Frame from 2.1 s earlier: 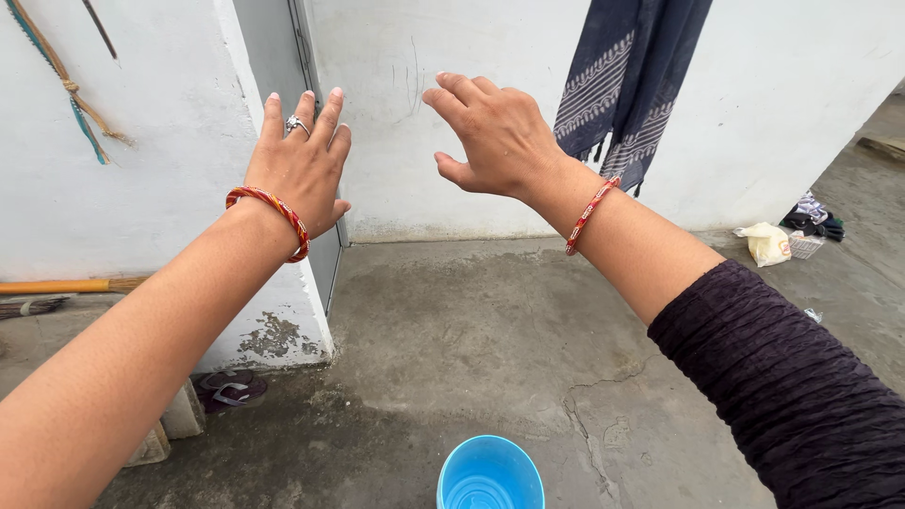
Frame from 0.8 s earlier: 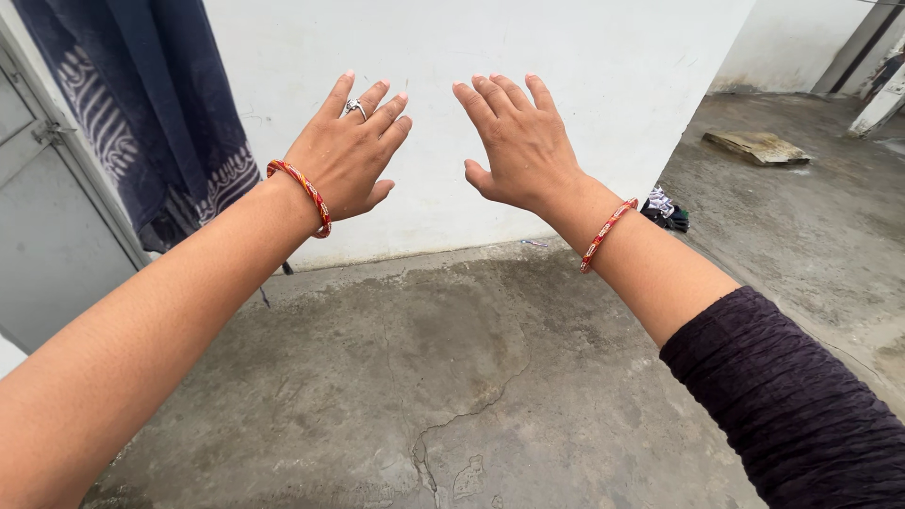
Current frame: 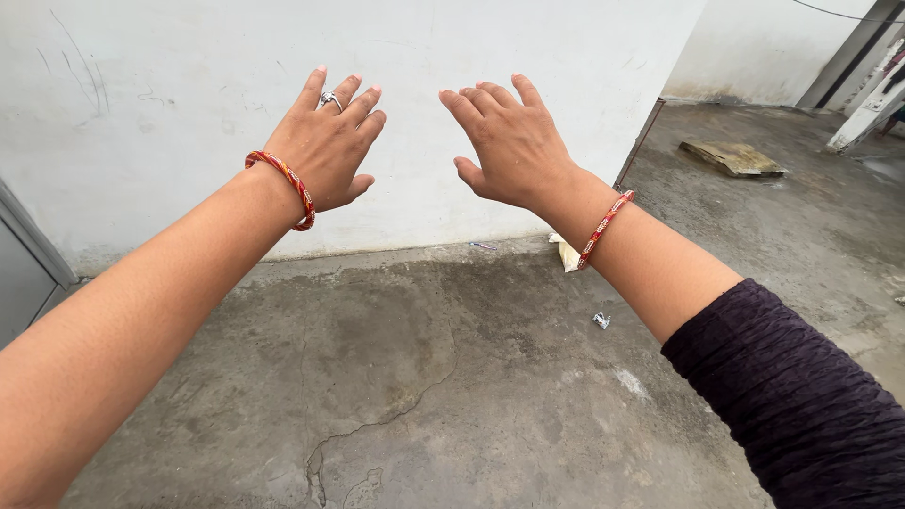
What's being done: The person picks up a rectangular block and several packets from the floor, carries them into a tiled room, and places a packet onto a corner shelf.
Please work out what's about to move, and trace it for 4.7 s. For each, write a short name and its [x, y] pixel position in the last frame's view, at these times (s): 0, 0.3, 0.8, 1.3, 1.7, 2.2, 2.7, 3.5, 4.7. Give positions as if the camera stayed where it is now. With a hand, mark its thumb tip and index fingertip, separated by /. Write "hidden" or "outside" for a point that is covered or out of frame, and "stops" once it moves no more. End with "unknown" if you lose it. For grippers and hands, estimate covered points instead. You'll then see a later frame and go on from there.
left hand: [369, 180]/[374, 114] [465, 199]/[476, 138] [584, 172]/[596, 127] [696, 143]/[716, 105] [743, 140]/[761, 107] [737, 127]/[748, 97] [715, 98]/[724, 73] [762, 110]/[768, 87] [748, 134]/[751, 113]
right hand: [464, 160]/[448, 91] [570, 167]/[562, 107] [682, 162]/[682, 117] [761, 138]/[771, 96] [800, 134]/[808, 96] [784, 113]/[788, 80] [760, 85]/[763, 57] [802, 98]/[805, 72] [782, 119]/[784, 96]

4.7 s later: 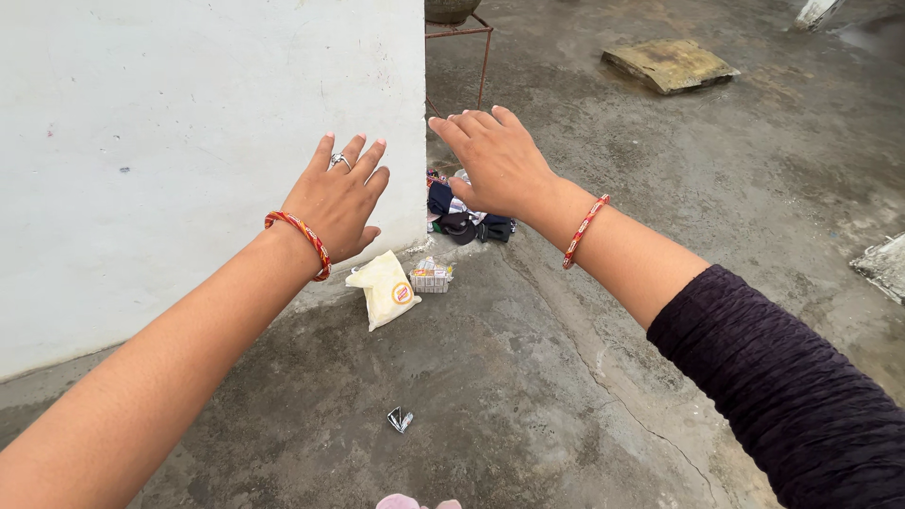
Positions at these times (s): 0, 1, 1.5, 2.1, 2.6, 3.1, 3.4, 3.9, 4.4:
strip of shampoo sachets: [400, 420] [400, 420] [400, 420] [400, 420] [400, 420] [400, 421] [399, 409] [393, 397] [391, 392]
left hand: [374, 233]/[377, 170] [388, 282]/[391, 231] [374, 380]/[373, 343] [382, 433]/[380, 404] [385, 431]/[386, 403] [373, 438]/[374, 412] [373, 435]/[370, 409] [401, 419]/[379, 390] [373, 403]/[371, 392]
right hand: [453, 180]/[435, 117] [419, 240]/[404, 198] [406, 341]/[397, 309] [417, 404]/[406, 382] [421, 425]/[408, 406] [411, 423]/[407, 417] [401, 405]/[399, 400] [398, 385]/[392, 388] [410, 382]/[404, 377]

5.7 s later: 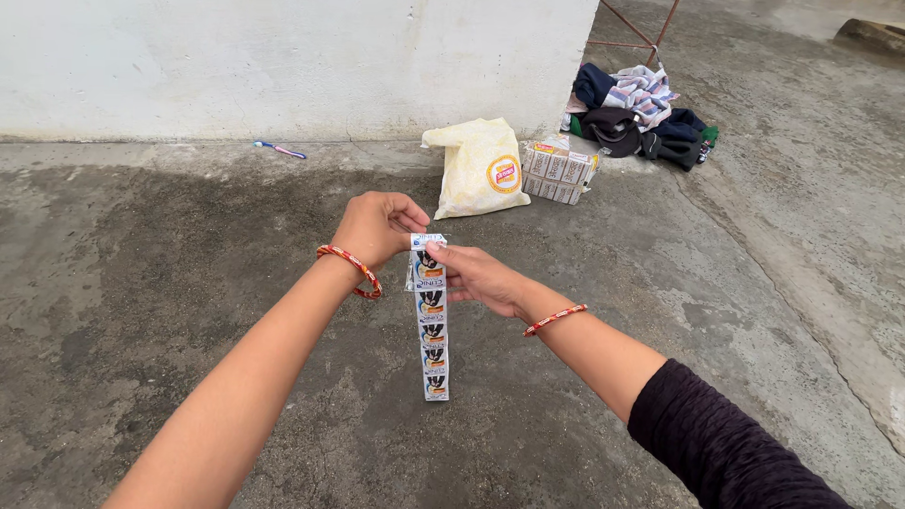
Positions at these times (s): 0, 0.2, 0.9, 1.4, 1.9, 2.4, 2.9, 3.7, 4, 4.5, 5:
strip of shampoo sachets: [431, 308] [424, 304] [408, 305] [382, 325] [259, 314] [152, 350] [105, 358] [34, 422] [33, 411] [23, 392] [65, 362]
left hand: [420, 240]/[422, 224] [411, 225]/[420, 203] [395, 231]/[395, 237] [318, 298]/[343, 234] [197, 259]/[219, 244] [66, 309]/[83, 274] [45, 305]/[36, 305] outside outside outside outside
right hand: [434, 247]/[419, 264] [430, 249]/[420, 250] [406, 272]/[406, 257] [332, 273]/[333, 287] [212, 268]/[214, 250] [100, 321]/[106, 310] [46, 344]/[62, 298] outside outside outside outside

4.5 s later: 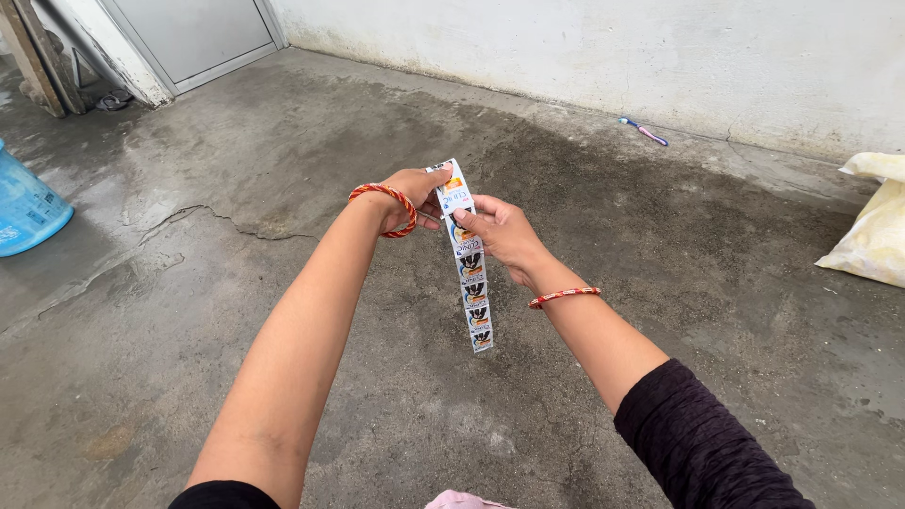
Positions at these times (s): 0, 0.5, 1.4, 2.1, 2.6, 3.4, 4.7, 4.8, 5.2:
strip of shampoo sachets: [467, 252] [499, 245] [544, 229] [625, 250] [720, 253] [835, 259] [762, 269] [757, 268] [717, 252]
left hand: [448, 170]/[453, 193] [459, 224]/[487, 172] [553, 171]/[549, 176] [644, 163]/[635, 153] [743, 180]/[729, 160] [807, 227]/[821, 208] [698, 198]/[748, 167] [701, 236]/[746, 187] [697, 229]/[709, 209]
right hand: [459, 215]/[456, 207] [492, 186]/[485, 203] [530, 215]/[560, 178] [619, 228]/[620, 201] [717, 246]/[714, 228] [863, 247]/[854, 228] [768, 228]/[742, 239] [769, 224]/[742, 229] [720, 229]/[728, 210]

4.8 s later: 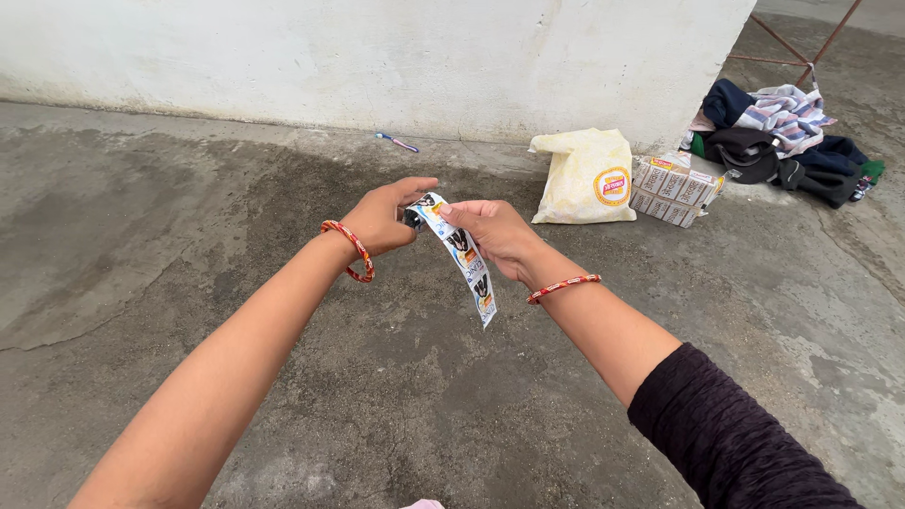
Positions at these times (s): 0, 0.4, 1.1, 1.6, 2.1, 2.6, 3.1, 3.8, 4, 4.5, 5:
strip of shampoo sachets: [455, 245] [427, 240] [410, 235] [400, 216] [414, 231] [432, 250] [439, 267] [428, 122] outside hidden hidden
left hand: [411, 231]/[432, 183] [404, 225]/[415, 206] [384, 187]/[396, 206] [383, 204]/[401, 216] [394, 247]/[406, 287] [420, 217]/[418, 250] [431, 260]/[420, 253] [426, 141]/[421, 125] [401, 2]/outside unknown
right hand: [445, 209]/[436, 217] [417, 222]/[426, 204] [406, 223]/[406, 212] [394, 235]/[406, 212] [390, 222]/[411, 218] [435, 227]/[425, 236] [441, 257]/[447, 243] [430, 112]/[426, 104] outside unknown

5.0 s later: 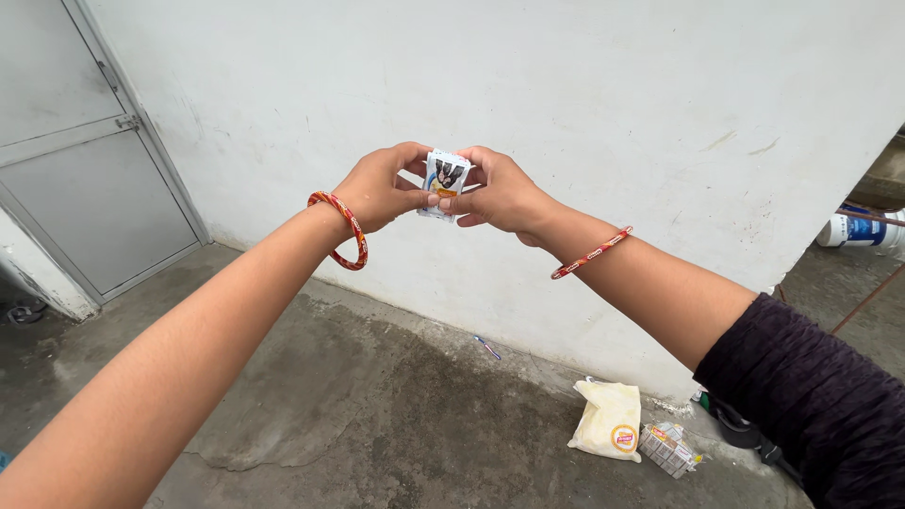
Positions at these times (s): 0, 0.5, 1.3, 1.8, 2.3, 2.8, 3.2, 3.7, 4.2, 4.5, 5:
strip of shampoo sachets: [445, 182] [391, 129] outside outside outside outside outside outside outside outside outside
left hand: [435, 203]/[438, 162] [396, 201]/[375, 71] outside outside outside outside outside outside outside outside outside
right hand: [443, 207]/[446, 170] [400, 176]/[385, 97] outside outside outside outside outside outside outside outside outside

